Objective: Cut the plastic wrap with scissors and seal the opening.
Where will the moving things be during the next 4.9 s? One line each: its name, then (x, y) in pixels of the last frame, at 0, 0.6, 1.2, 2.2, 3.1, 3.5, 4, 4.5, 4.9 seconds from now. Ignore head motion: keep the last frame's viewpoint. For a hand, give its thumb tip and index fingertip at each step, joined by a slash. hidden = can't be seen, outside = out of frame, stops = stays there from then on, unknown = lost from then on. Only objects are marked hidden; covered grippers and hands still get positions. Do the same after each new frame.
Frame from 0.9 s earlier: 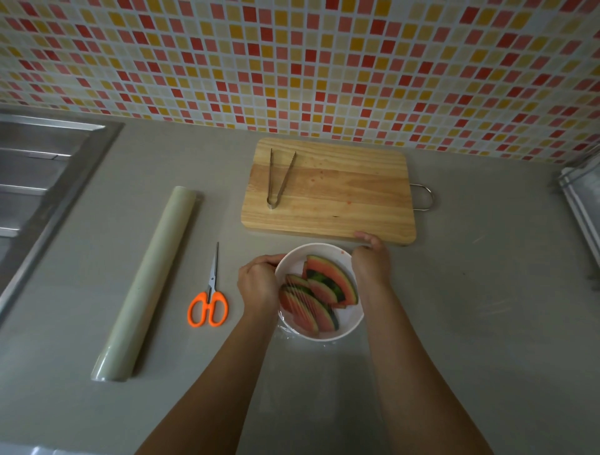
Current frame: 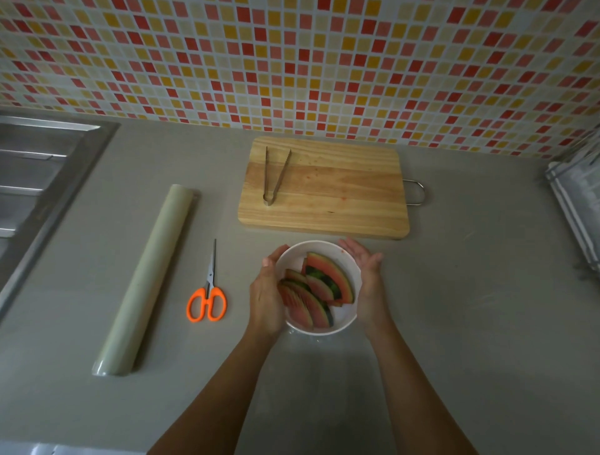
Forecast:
left hand: (265, 259)/(288, 249) (242, 264)/(263, 253) (259, 242)/(268, 268) (307, 248)/(306, 259) (296, 252)/(306, 247) (300, 254)/(307, 237) (279, 241)/(291, 226) (272, 237)/(308, 251) (263, 240)/(284, 261)
right hand: (374, 250)/(337, 240) (380, 240)/(347, 232) (377, 242)/(340, 255) (362, 262)/(341, 253) (356, 267)/(342, 270) (357, 265)/(343, 271) (356, 265)/(344, 271) (360, 265)/(344, 266) (364, 267)/(347, 268)

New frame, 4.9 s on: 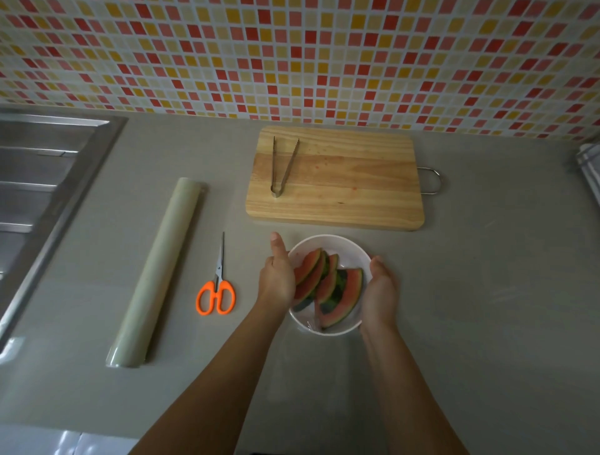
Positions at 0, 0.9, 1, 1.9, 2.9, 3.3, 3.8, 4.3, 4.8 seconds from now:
white bowl of watermelon slices covered in plastic wrap: (329, 285) (322, 282) (322, 282) (324, 280) (325, 279) (323, 276) (324, 265) (326, 258) (319, 261)
left hand: (271, 233)/(293, 254) (227, 249)/(252, 246) (230, 272)/(265, 270) (317, 286)/(296, 241) (269, 254)/(301, 252) (252, 278)/(269, 269) (267, 268)/(289, 252) (272, 242)/(307, 249) (259, 244)/(294, 257)
right hand: (375, 259)/(358, 261) (388, 257)/(360, 249) (405, 247)/(375, 237) (367, 252)/(349, 232) (381, 243)/(334, 248) (368, 246)/(344, 255) (374, 244)/(356, 240) (371, 250)/(348, 248) (367, 253)/(342, 257)

